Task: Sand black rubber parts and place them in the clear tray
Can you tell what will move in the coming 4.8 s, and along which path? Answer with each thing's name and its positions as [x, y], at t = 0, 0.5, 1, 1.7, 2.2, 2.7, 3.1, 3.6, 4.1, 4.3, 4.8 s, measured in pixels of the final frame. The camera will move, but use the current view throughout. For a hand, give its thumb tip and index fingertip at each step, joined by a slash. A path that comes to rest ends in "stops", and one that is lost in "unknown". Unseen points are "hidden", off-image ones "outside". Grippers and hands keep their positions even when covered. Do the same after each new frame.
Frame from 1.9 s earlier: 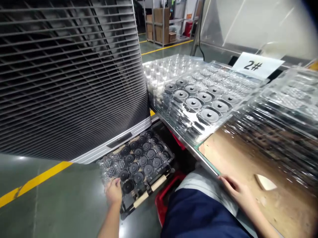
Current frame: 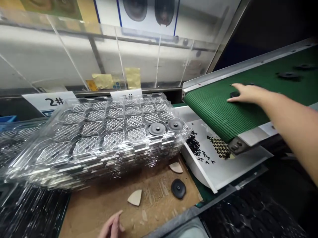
black rubber oval part: [236, 95] [165, 210] [111, 232] [93, 233] outside [127, 237] outside outside [127, 231] [125, 225] [129, 236]
beige wedge-shaped sanding sponge: [135, 198] [135, 198] [135, 198] [131, 228] outside [141, 231] outside [151, 220] [148, 196] outside [143, 230]
right hand: [229, 83]/[231, 89] [168, 237]/[151, 192] [124, 233]/[123, 201] [128, 227]/[124, 225] outside [138, 231]/[127, 237] outside [150, 215]/[143, 217] [145, 200]/[140, 193] [126, 233]/[112, 231] [142, 232]/[130, 232]

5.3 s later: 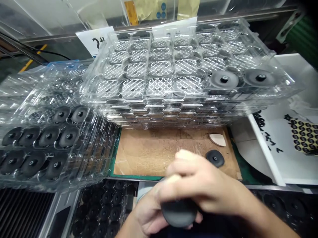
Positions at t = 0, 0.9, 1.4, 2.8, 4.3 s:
black rubber oval part: [179, 208] [171, 190] hidden [162, 187] hidden
beige wedge-shaped sanding sponge: [180, 175] [171, 169] hidden [159, 172] [138, 186]
left hand: [184, 188]/[192, 195] [169, 196]/[176, 170] unknown
right hand: [172, 184]/[162, 184] [176, 179]/[159, 182] [170, 180]/[154, 182] [172, 173]/[157, 178] [162, 185]/[146, 187]

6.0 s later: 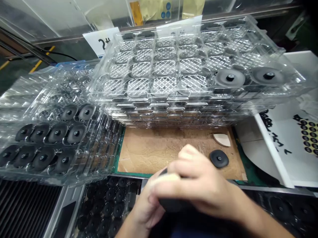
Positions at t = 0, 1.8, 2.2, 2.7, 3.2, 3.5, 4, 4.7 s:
black rubber oval part: [172, 195] [178, 198] [167, 193] [172, 185] [162, 176] [157, 172] [159, 172] [155, 180]
beige wedge-shaped sanding sponge: [164, 180] [159, 180] [163, 172] [169, 161] [150, 173] [155, 177] [163, 185] [176, 151]
left hand: [160, 190]/[174, 167] [165, 174]/[191, 196] [156, 186]/[181, 173] [166, 198]/[177, 169] unknown
right hand: [173, 174]/[157, 177] [175, 180]/[165, 186] [183, 168]/[176, 169] [173, 175]/[158, 176] [166, 178]/[152, 176] [176, 162]/[171, 163] [159, 185]/[146, 183] [179, 150]/[173, 144]

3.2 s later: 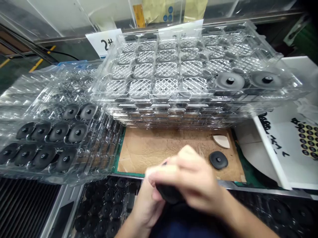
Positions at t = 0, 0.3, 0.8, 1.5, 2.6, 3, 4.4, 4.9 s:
black rubber oval part: [166, 176] [162, 171] [160, 170] [162, 176] [171, 182] [182, 141] [194, 81] [194, 81]
beige wedge-shaped sanding sponge: [152, 173] [156, 177] [164, 184] [176, 151] stops
right hand: [168, 177]/[154, 176] [176, 163]/[172, 163] [161, 184]/[148, 182] [179, 151]/[174, 145] [181, 193]/[179, 178] [216, 165]/[200, 156] unknown

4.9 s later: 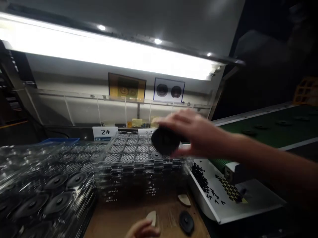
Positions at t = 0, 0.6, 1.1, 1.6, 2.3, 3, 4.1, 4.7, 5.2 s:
black rubber oval part: [165, 140] outside [134, 217] [138, 207] [133, 207] [149, 205] [171, 221] [158, 202] [152, 199]
beige wedge-shaped sanding sponge: [152, 218] [152, 218] [152, 218] [152, 218] [151, 212] [146, 194] [163, 201] [165, 235] [153, 199]
right hand: [170, 153]/[154, 126] [157, 231]/[147, 213] [140, 229]/[140, 202] [141, 219]/[135, 207] [151, 213]/[148, 212] [150, 195]/[145, 196] [167, 194]/[162, 199] outside/[163, 230] [155, 198]/[150, 194]

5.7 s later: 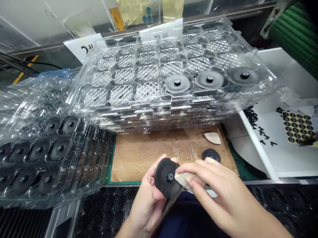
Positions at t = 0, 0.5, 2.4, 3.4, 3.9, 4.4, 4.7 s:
black rubber oval part: [168, 177] [178, 202] hidden [161, 177] [162, 181] [158, 157] [158, 158]
beige wedge-shaped sanding sponge: [186, 180] [169, 176] hidden [149, 168] [165, 156] [179, 166] [181, 160]
left hand: [163, 188]/[165, 158] [177, 186]/[189, 180] unknown
right hand: [188, 180]/[174, 178] [174, 178]/[165, 180] [162, 190]/[146, 193] [163, 176]/[150, 171] [177, 155]/[165, 155] [180, 172]/[176, 162] [182, 159]/[178, 155]

